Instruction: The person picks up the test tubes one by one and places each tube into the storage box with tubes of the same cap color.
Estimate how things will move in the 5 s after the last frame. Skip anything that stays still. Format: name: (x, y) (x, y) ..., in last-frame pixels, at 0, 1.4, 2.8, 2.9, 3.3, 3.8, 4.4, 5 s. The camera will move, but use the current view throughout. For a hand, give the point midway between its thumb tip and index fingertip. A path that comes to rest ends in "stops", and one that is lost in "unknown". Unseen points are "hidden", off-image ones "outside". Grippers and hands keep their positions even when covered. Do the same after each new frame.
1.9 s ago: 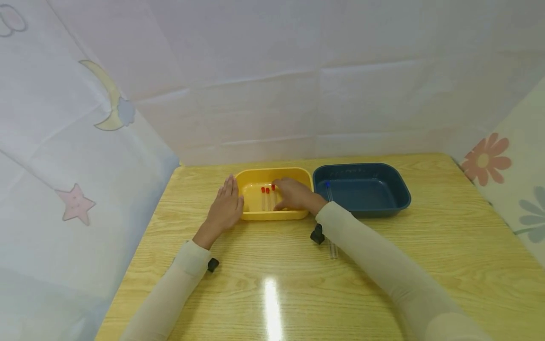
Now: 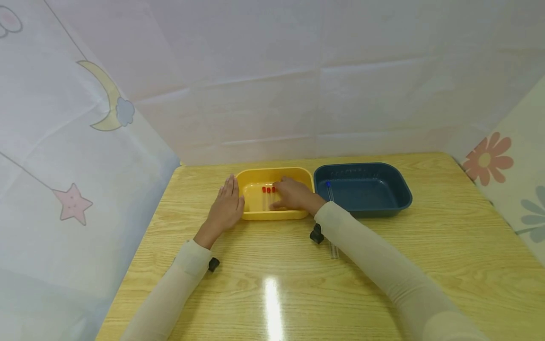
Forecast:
right hand: (276, 198) (281, 180) (318, 181) (322, 181) (335, 180) (350, 180) (370, 182) (387, 182)

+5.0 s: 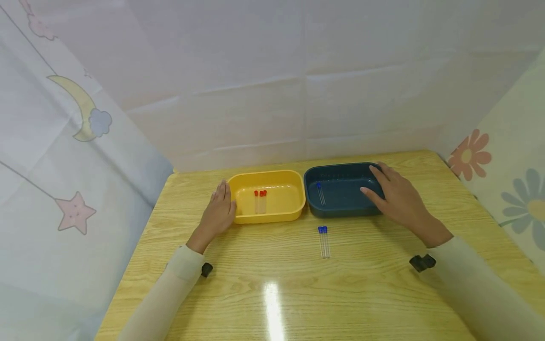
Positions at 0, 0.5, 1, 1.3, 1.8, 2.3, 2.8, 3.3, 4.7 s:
right hand: (373, 180) (381, 178) (387, 176) (388, 176) (386, 176) (383, 178) unknown

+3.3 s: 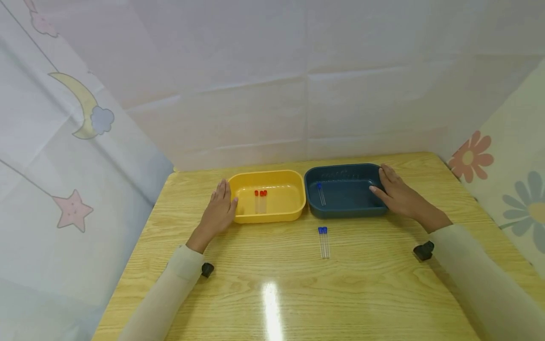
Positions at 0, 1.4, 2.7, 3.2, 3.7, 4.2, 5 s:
left hand: (237, 190) (238, 188) (291, 218) (307, 230) (318, 236) (325, 240) (329, 244)

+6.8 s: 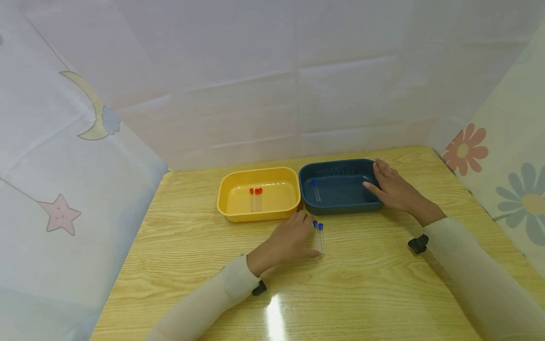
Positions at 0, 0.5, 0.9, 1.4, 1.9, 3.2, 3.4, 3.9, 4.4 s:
blue-capped test tube: (318, 237) (321, 234) (321, 228) (319, 210) (318, 196) (325, 185) stops
left hand: (323, 240) (327, 237) (327, 228) (327, 212) (325, 197) (331, 186) stops

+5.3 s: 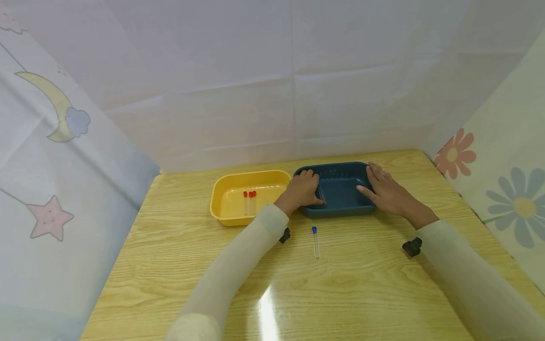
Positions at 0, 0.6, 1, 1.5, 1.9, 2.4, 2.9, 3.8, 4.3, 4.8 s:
left hand: (327, 193) (327, 195) (327, 194) (327, 196) (328, 193) (328, 189) (326, 189) (323, 201) (319, 210) (317, 221)

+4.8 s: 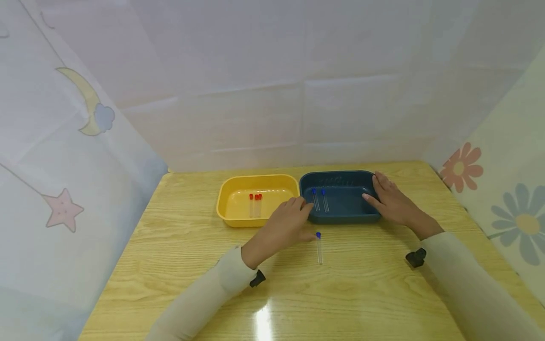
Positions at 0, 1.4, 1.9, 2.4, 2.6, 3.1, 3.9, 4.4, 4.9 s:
blue-capped test tube: (320, 248) (320, 248) (320, 248) (320, 248) (320, 248) (320, 248) (320, 247) (324, 247) (333, 247)
left hand: (321, 225) (325, 246) (325, 248) (325, 251) (325, 250) (325, 251) (325, 250) (329, 252) (339, 249)

